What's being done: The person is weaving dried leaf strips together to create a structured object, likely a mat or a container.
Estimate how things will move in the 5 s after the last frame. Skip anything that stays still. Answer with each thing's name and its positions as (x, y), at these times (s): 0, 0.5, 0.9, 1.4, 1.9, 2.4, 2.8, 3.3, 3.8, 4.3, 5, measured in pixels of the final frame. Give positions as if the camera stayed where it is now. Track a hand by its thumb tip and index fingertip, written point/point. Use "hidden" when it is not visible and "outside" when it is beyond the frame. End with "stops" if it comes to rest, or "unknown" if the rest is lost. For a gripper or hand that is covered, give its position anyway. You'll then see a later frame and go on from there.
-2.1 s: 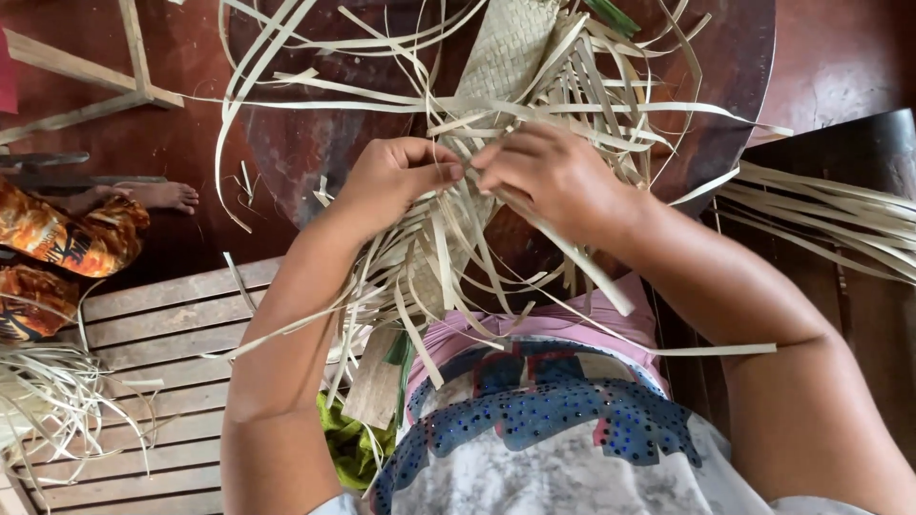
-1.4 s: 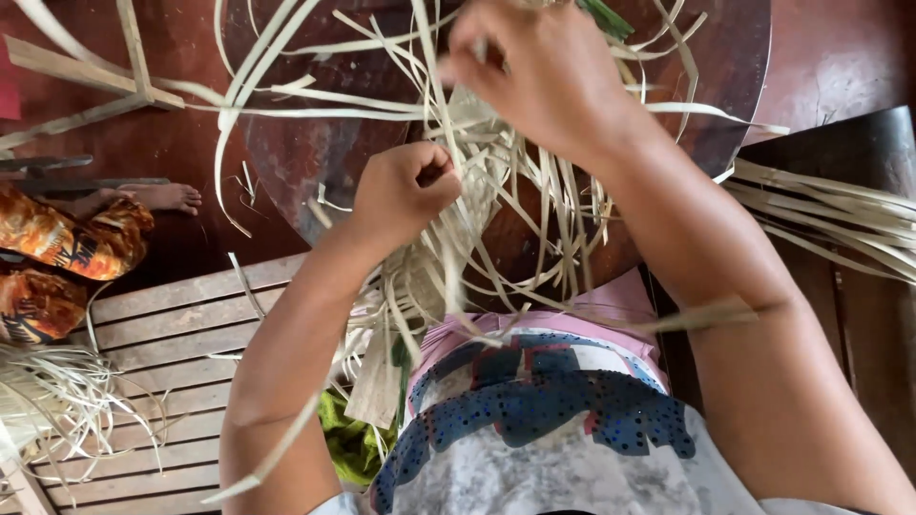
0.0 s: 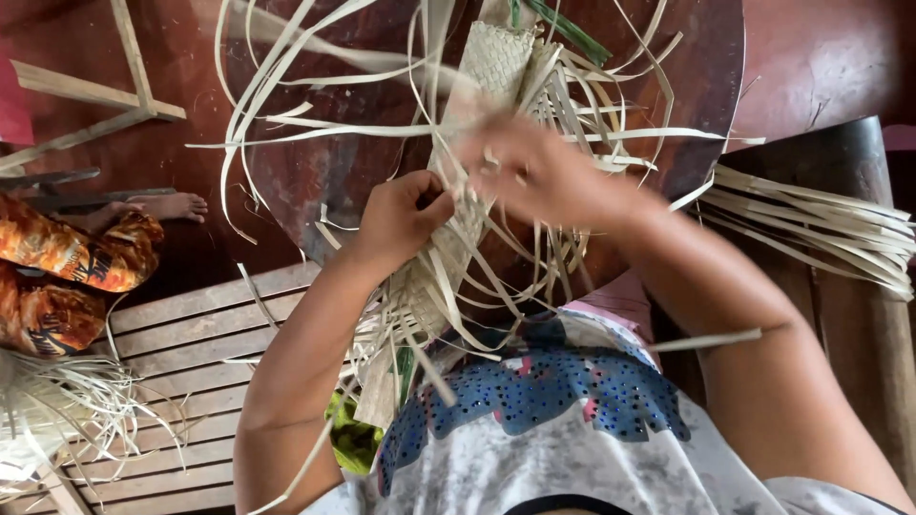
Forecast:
partly woven leaf-strip piece: (459, 197) (463, 186) (460, 184) (461, 181) (463, 183) (465, 184) (467, 183) (465, 181) (461, 179) stops
left hand: (457, 190)/(452, 200) (466, 191)/(442, 207) (475, 188)/(461, 199) (462, 188)/(441, 206) (457, 190)/(447, 204) (452, 192)/(436, 202) (463, 182)/(447, 198) (459, 178)/(452, 190) (464, 176)/(444, 196) (462, 187)/(419, 207) (464, 176)/(420, 200)
right hand: (476, 164)/(453, 164) (477, 218)/(487, 224) (462, 174)/(453, 182) (482, 174)/(488, 186) (463, 163)/(472, 172) (473, 218)/(476, 203) (494, 190)/(492, 187) (479, 156)/(484, 154) (451, 98)/(481, 110) (422, 54)/(425, 75) (485, 176)/(493, 168)

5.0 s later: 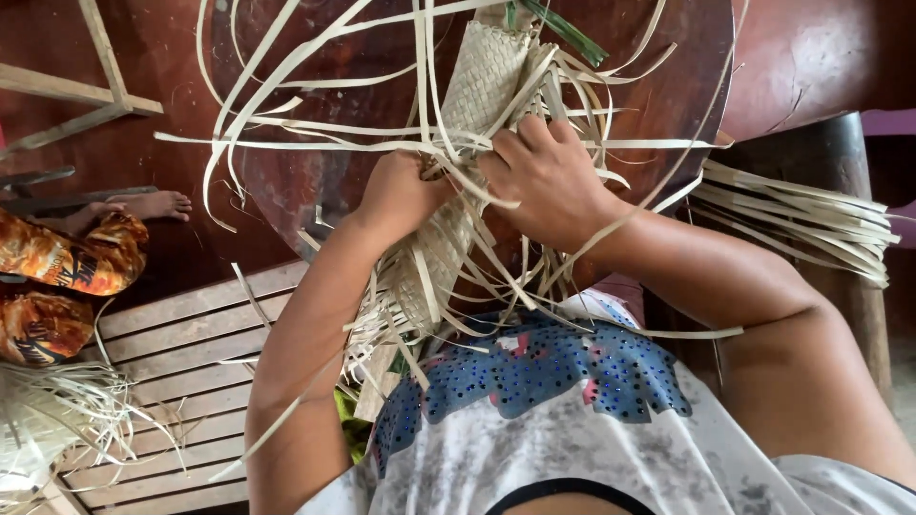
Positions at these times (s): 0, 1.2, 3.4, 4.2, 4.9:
partly woven leaf-strip piece: (458, 183) (464, 179) (440, 176) (449, 177) (434, 183)
left hand: (466, 180)/(424, 206) (457, 188)/(441, 194) (446, 180)/(427, 193) (465, 177)/(445, 191) (460, 181)/(447, 189)
right hand: (488, 181)/(496, 173) (594, 316)/(550, 333) outside (471, 182)/(475, 171) (399, 215)/(414, 207)

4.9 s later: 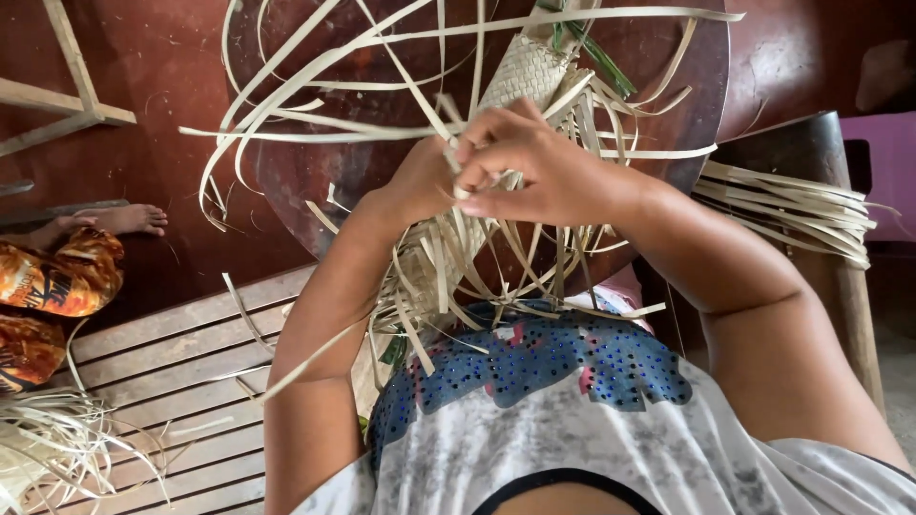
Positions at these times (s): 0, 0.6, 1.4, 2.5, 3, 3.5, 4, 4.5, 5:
left hand: (497, 180)/(481, 188) (490, 184)/(475, 194) (468, 199)/(460, 199) (460, 194)/(456, 196) (461, 194)/(456, 200) (466, 198)/(465, 203) (468, 185)/(462, 198) (469, 190)/(465, 198) (460, 182)/(465, 186)
right hand: (463, 208)/(472, 201) (322, 266)/(340, 268) (493, 173)/(488, 159) (488, 179)/(501, 174) (480, 170)/(482, 170) (462, 187)/(488, 176) (482, 205)/(485, 207) (481, 208)/(476, 212) (491, 206)/(485, 196)

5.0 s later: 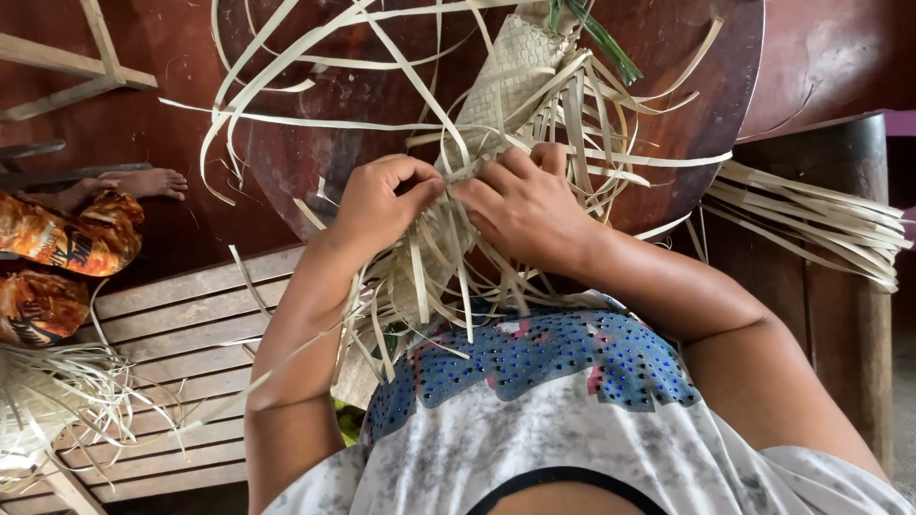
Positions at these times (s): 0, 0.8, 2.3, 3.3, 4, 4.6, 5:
left hand: (439, 177)/(445, 181) (439, 185)/(432, 199) (453, 175)/(435, 150) (460, 177)/(440, 166) (461, 174)/(459, 188) (465, 177)/(466, 186) (472, 177)/(462, 193)
right hand: (468, 205)/(462, 195) (425, 69)/(471, 85) (486, 203)/(485, 194) (450, 45)/(479, 71) (477, 176)/(494, 180) (476, 164)/(483, 144) (480, 213)/(506, 211)

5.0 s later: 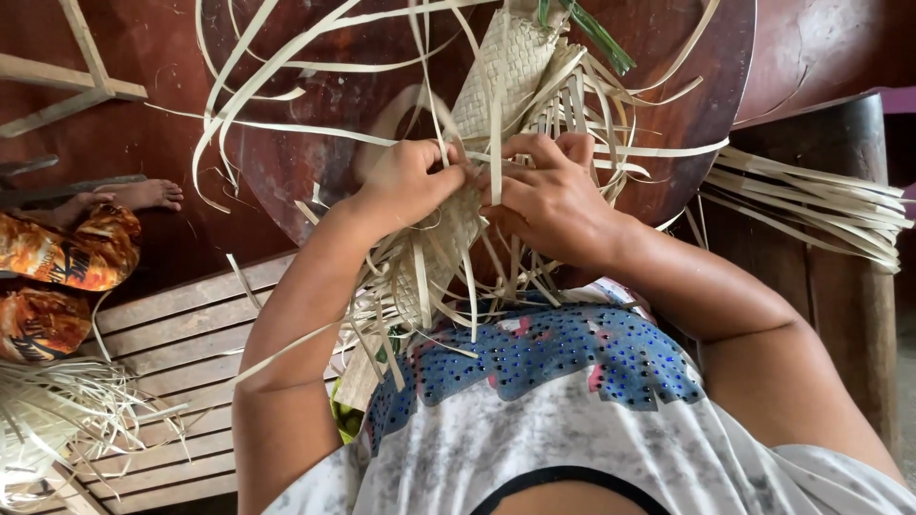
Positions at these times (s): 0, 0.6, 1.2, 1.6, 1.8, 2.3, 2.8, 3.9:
left hand: (468, 176)/(459, 193) (475, 167)/(468, 181) (475, 172)/(465, 187) (477, 166)/(470, 175) (476, 173)/(469, 183) (469, 165)/(442, 180) (488, 168)/(478, 176) (477, 154)/(445, 174)
right hand: (478, 212)/(503, 209) (535, 238)/(463, 243) (497, 173)/(503, 175) (497, 170)/(499, 176) (489, 154)/(489, 154) (507, 93)/(501, 109) (504, 198)/(504, 181) (622, 99)/(624, 45)

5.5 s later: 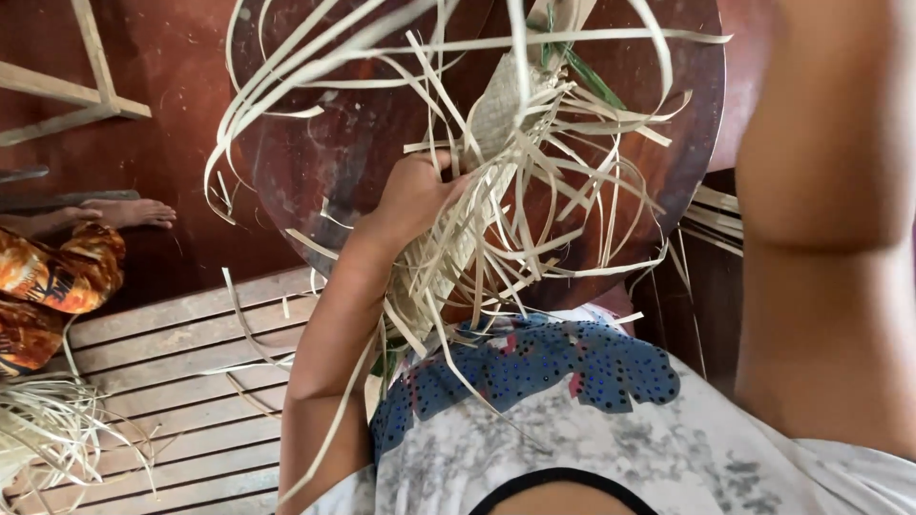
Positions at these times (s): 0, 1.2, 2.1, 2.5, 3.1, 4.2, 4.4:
partly woven leaf-strip piece: (475, 175) (474, 194) (473, 195) (470, 194) (473, 196) (477, 200) (485, 200)
long dried leaf strip: hidden (808, 123) (638, 204) (702, 150) (636, 170) (677, 175) (685, 179)
right hand: (450, 53)/(435, 38) (876, 146)/(891, 126) (647, 240)/(639, 227) (746, 164)/(778, 192) (501, 190)/(485, 186) (449, 203)/(445, 208) (458, 192)/(467, 192)

